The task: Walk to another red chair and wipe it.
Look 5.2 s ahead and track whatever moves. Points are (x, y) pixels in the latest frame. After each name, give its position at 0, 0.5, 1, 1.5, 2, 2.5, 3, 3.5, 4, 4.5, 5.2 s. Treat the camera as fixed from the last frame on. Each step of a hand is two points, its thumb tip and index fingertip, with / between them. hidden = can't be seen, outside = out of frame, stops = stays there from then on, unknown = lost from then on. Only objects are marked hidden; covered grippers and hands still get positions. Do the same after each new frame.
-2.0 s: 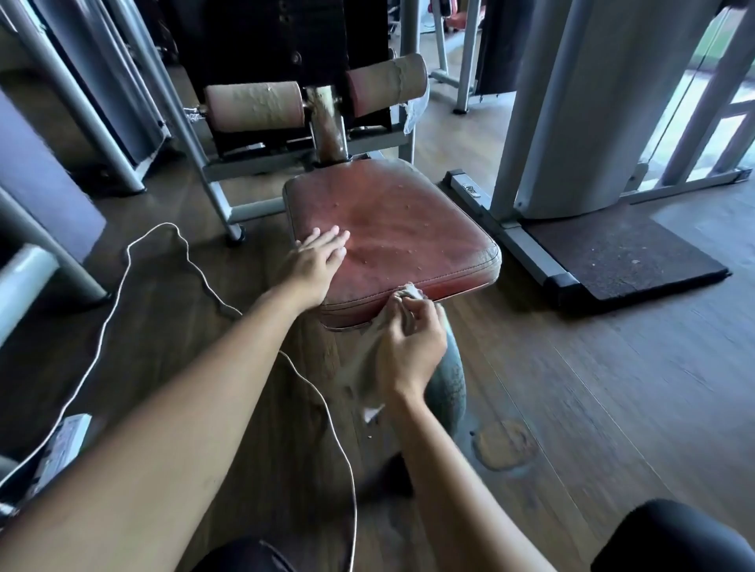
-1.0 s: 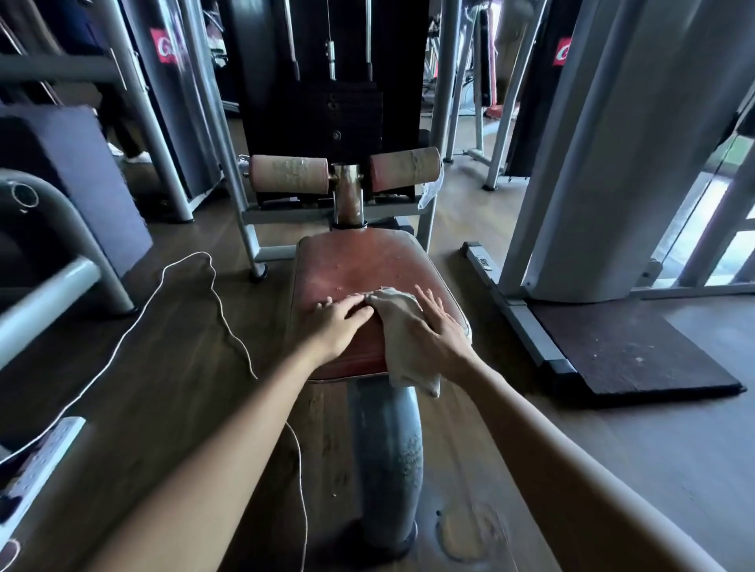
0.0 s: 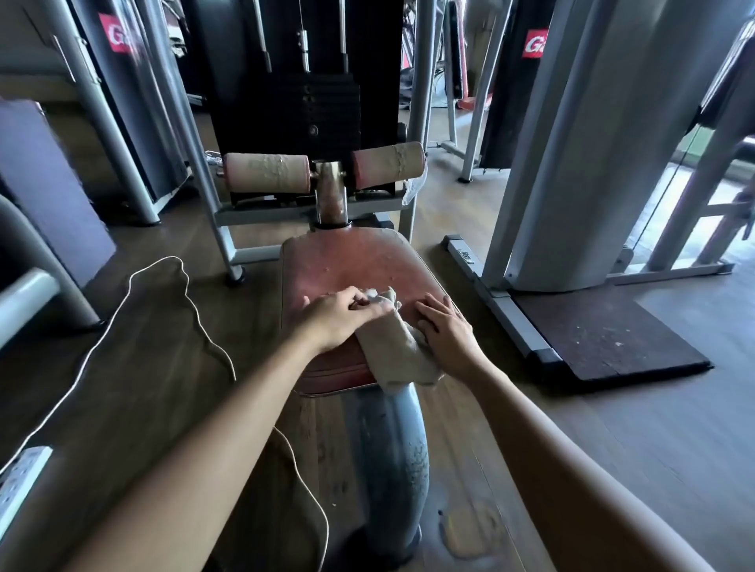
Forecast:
light grey cleaning cloth: (393, 342) (352, 341) (325, 329) (243, 399) (268, 409) (289, 376) (287, 362) (287, 362) (274, 335) (279, 372) (279, 324)
left hand: (384, 312)/(374, 308) (356, 302)/(351, 294) (305, 289)/(305, 287) (215, 357)/(219, 357) (248, 386)/(262, 375) (270, 347)/(275, 330) (270, 329)/(281, 319) (271, 334)/(289, 328) (270, 327)/(287, 321) (268, 352)/(286, 348) (268, 303)/(282, 297)
right hand: (422, 320)/(415, 303) (417, 321)/(414, 297) (414, 322)/(413, 298) (303, 330)/(301, 308) (302, 325)/(301, 306) (307, 323)/(301, 303) (306, 324)/(310, 299) (309, 325)/(310, 300) (309, 324)/(309, 300) (307, 324)/(309, 300) (314, 297)/(304, 276)

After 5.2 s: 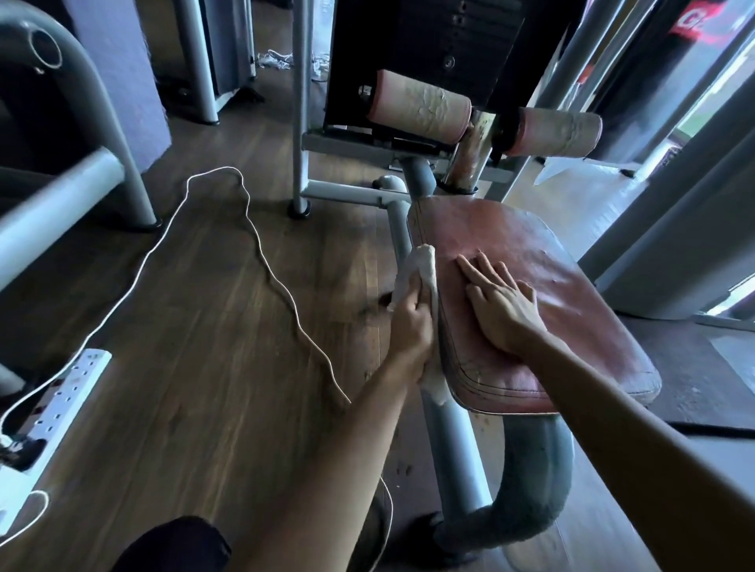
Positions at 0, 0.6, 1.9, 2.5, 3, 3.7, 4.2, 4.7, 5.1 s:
light grey cleaning cloth: (427, 307) (425, 285) (429, 295) (422, 263) (418, 224) (421, 237) (422, 234) (415, 252) (416, 221)
left hand: (425, 280)/(430, 273) (426, 261)/(428, 271) (440, 272)/(431, 283) (432, 255)/(423, 249) (423, 224)/(417, 226) (431, 229)/(423, 233) (431, 232)/(420, 229) (429, 230)/(422, 235) (423, 212)/(422, 214)
right hand: (474, 285)/(461, 254) (467, 282)/(462, 251) (468, 281)/(464, 251) (469, 254)/(459, 243) (462, 242)/(469, 216) stops

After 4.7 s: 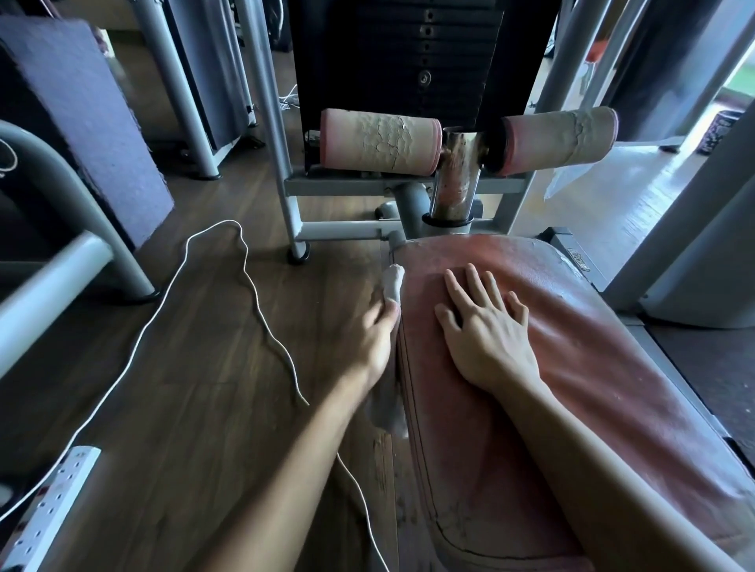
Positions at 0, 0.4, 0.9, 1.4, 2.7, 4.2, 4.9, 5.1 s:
light grey cleaning cloth: (390, 318) (389, 278) (395, 303) (435, 317) (516, 326) hidden hidden hidden
left hand: (402, 292)/(401, 292) (395, 268)/(397, 267) (391, 291)/(405, 281) (500, 340)/(512, 329) (443, 305)/(444, 279) unknown
right hand: (443, 304)/(451, 267) (443, 305)/(451, 266) (491, 310)/(485, 287) (600, 388)/(593, 349) (507, 342)/(506, 291) unknown

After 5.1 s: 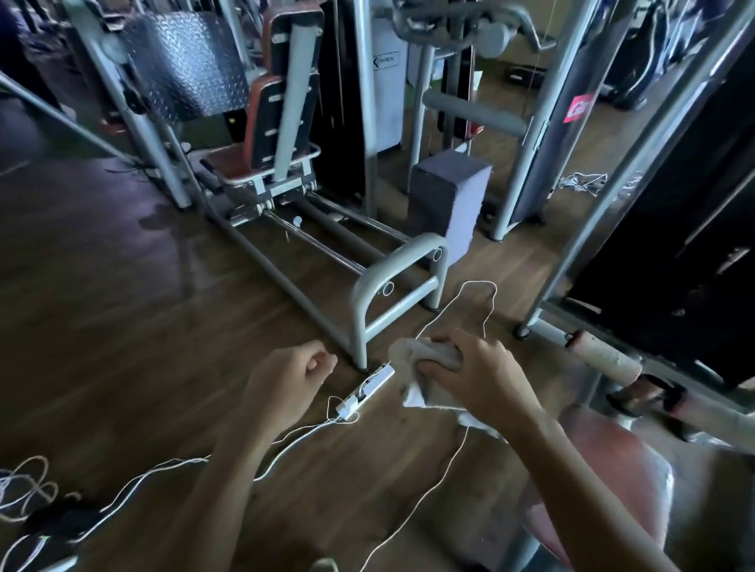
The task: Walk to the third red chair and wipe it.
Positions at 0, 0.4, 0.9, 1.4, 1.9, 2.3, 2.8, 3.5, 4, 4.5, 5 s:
light grey cleaning cloth: (427, 377) (445, 391) (312, 360) (65, 285) (35, 210) (66, 147) (87, 108) (162, 81) (211, 105) (223, 146) (231, 156)
left hand: (333, 354)/(322, 368) (336, 367)/(327, 380) (209, 364)/(207, 378) outside outside (6, 142)/(6, 153) (50, 100)/(54, 108) (145, 73)/(144, 78) (196, 98)/(196, 102) (222, 142)/(229, 144) (225, 145)/(232, 143)
right hand: (422, 360)/(431, 337) (439, 371)/(442, 350) (287, 342)/(296, 323) (43, 271)/(56, 267) (18, 193)/(27, 194) (54, 135)/(59, 138) (75, 99)/(86, 101) (162, 73)/(167, 75) (215, 100)/(217, 103) (222, 145)/(230, 146) (227, 158)/(232, 151)

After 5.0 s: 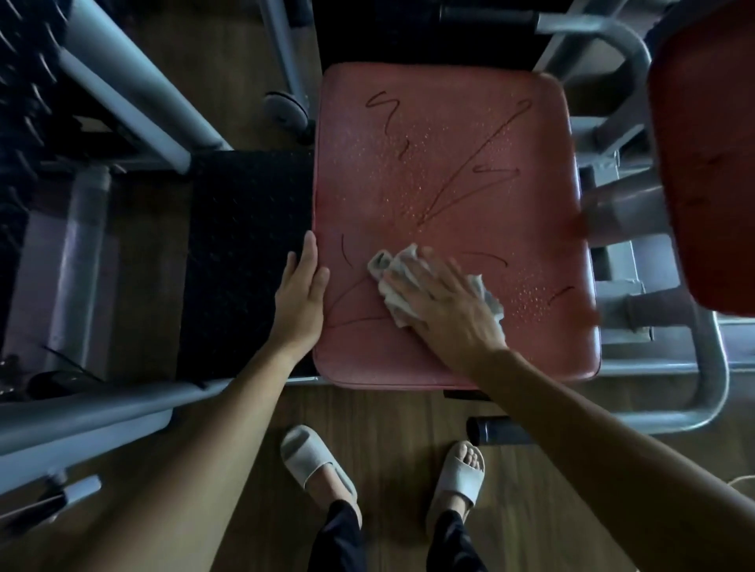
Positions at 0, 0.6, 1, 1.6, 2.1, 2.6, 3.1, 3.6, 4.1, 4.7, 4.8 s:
light grey cleaning cloth: (422, 289) (398, 270) (398, 270) (407, 321) (407, 336) (445, 308) (472, 305) (473, 306) (486, 320) (549, 262) (526, 309)
left hand: (321, 264)/(308, 231) (320, 265)/(312, 233) (314, 269)/(311, 238) (314, 269)/(310, 234) (311, 267)/(312, 234) (362, 290)/(330, 251) (354, 288)/(333, 255) (354, 289)/(331, 256) (389, 290)/(355, 256) (415, 302)/(400, 265) (414, 301)/(401, 265)
right hand: (409, 306)/(395, 268) (343, 261)/(340, 225) (351, 264)/(344, 231) (361, 327)/(334, 297) (356, 338)/(326, 307) (443, 330)/(430, 286) (442, 293)/(420, 265) (423, 299)/(408, 275) (453, 332)/(438, 299) (505, 273)/(498, 245) (494, 318)/(480, 293)

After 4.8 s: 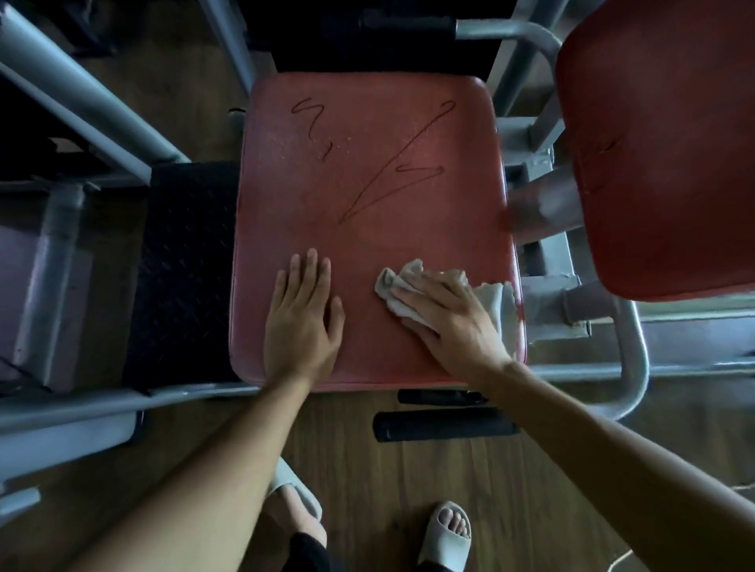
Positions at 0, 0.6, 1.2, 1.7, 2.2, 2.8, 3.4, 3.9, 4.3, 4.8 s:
light grey cleaning cloth: (442, 301) (456, 254) (458, 283) (450, 298) (435, 283) (441, 304) (392, 332) (387, 342) (306, 370) (306, 392)
left hand: (332, 295)/(320, 260) (327, 295)/(318, 258) (327, 295)/(319, 259) (325, 296)/(318, 258) (321, 297)/(320, 258) (319, 300)/(322, 263) (286, 321)/(303, 278) (281, 321)/(301, 287) (267, 305)/(287, 286) (265, 305)/(288, 291)
right hand: (410, 311)/(398, 287) (412, 248)/(402, 227) (429, 293)/(408, 261) (407, 301)/(383, 271) (392, 289)/(374, 260) (400, 287)/(405, 252) (359, 310)/(374, 276) (347, 317)/(360, 287) (285, 372)/(290, 344) (301, 398)/(323, 386)

